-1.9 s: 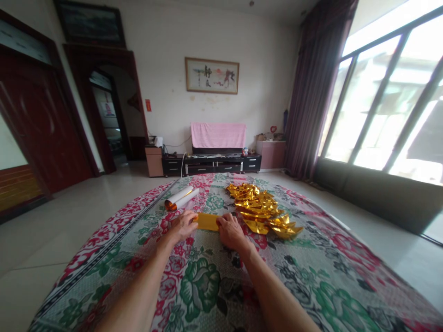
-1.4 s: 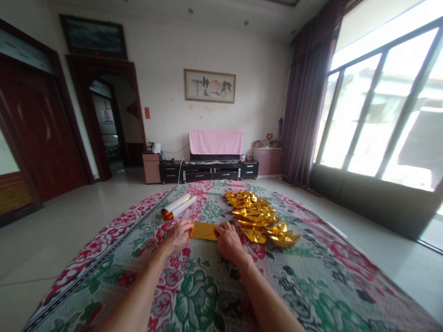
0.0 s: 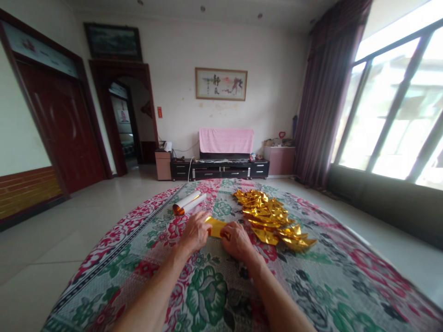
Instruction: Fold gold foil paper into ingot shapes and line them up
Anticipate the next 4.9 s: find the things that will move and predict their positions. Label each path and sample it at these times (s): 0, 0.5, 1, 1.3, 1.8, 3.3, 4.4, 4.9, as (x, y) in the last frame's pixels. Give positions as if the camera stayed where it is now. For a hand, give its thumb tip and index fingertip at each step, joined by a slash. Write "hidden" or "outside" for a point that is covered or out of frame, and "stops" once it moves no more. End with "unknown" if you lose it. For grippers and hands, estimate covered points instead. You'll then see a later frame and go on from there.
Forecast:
left hand: (208, 231)/(212, 235) (209, 230)/(215, 231) (212, 232)/(216, 233) (210, 230)/(216, 229) (206, 226)/(212, 228) (204, 230)/(212, 220) (205, 219)/(206, 223) (205, 219)/(206, 222)
right hand: (226, 239)/(222, 237) (225, 238)/(222, 235) (226, 231)/(224, 236) (228, 231)/(226, 236) (228, 224)/(226, 228) (227, 230)/(223, 231) (226, 221)/(226, 217) (227, 218)/(228, 214)

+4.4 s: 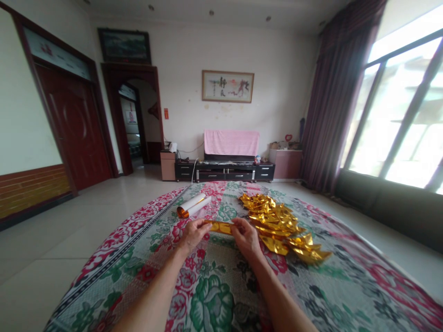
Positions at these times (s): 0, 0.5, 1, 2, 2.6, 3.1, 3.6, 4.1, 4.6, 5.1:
left hand: (211, 224)/(211, 227) (210, 223)/(211, 227) (210, 224)/(211, 226) (207, 223)/(207, 233) (205, 228)/(205, 233) (205, 229)/(205, 231) (205, 228)/(205, 232) (206, 228)/(204, 232) (206, 227)/(203, 229) (208, 229)/(206, 233)
right hand: (233, 227)/(232, 222) (234, 224)/(235, 220) (234, 223)/(235, 221) (235, 227)/(234, 224) (234, 232)/(230, 231) (233, 233)/(230, 234) stops

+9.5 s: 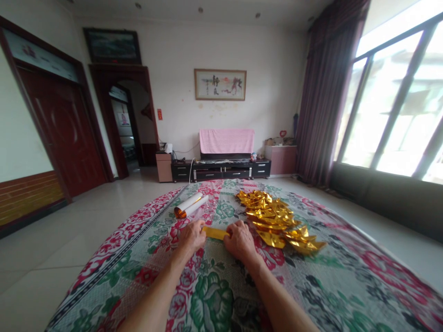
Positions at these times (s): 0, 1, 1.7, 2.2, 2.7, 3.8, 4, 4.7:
gold foil paper sheet: (216, 233) (219, 229) (219, 227) (221, 226) (218, 229) (224, 227) (223, 226) (222, 237)
left hand: (202, 231)/(205, 225) (210, 228)/(213, 229) (210, 229)/(217, 220) (210, 229)/(214, 230) (211, 232)/(218, 234) (217, 224)/(219, 217) (219, 227)/(220, 222) (217, 232)/(219, 236)
right hand: (229, 236)/(228, 234) (229, 229)/(224, 223) (229, 230)/(227, 230) (231, 230)/(229, 229) (226, 233)/(224, 233) (227, 222)/(230, 214) (226, 220)/(228, 215) (227, 221)/(226, 222)

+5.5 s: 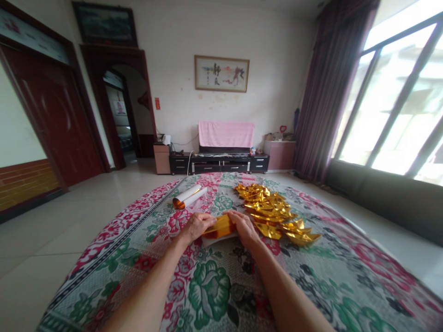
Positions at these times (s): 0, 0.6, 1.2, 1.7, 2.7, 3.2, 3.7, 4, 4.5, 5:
right hand: (229, 213)/(224, 214) (225, 221)/(224, 218) (230, 218)/(225, 214) (230, 219)/(228, 217) (225, 218)/(224, 211) (225, 211)/(226, 207) stops

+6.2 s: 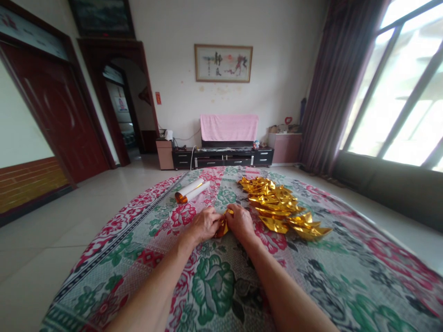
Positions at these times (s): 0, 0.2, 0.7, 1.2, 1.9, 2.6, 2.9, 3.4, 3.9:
left hand: (221, 221)/(223, 223) (219, 222)/(226, 221) (222, 222)/(227, 224) (223, 221)/(228, 225) (216, 223)/(225, 223) (218, 225)/(227, 223) (218, 226)/(226, 223) (217, 227)/(224, 222) (215, 231)/(220, 226)
right hand: (230, 213)/(226, 208) (232, 214)/(228, 208) (234, 216)/(229, 209) (232, 214)/(226, 215) stops

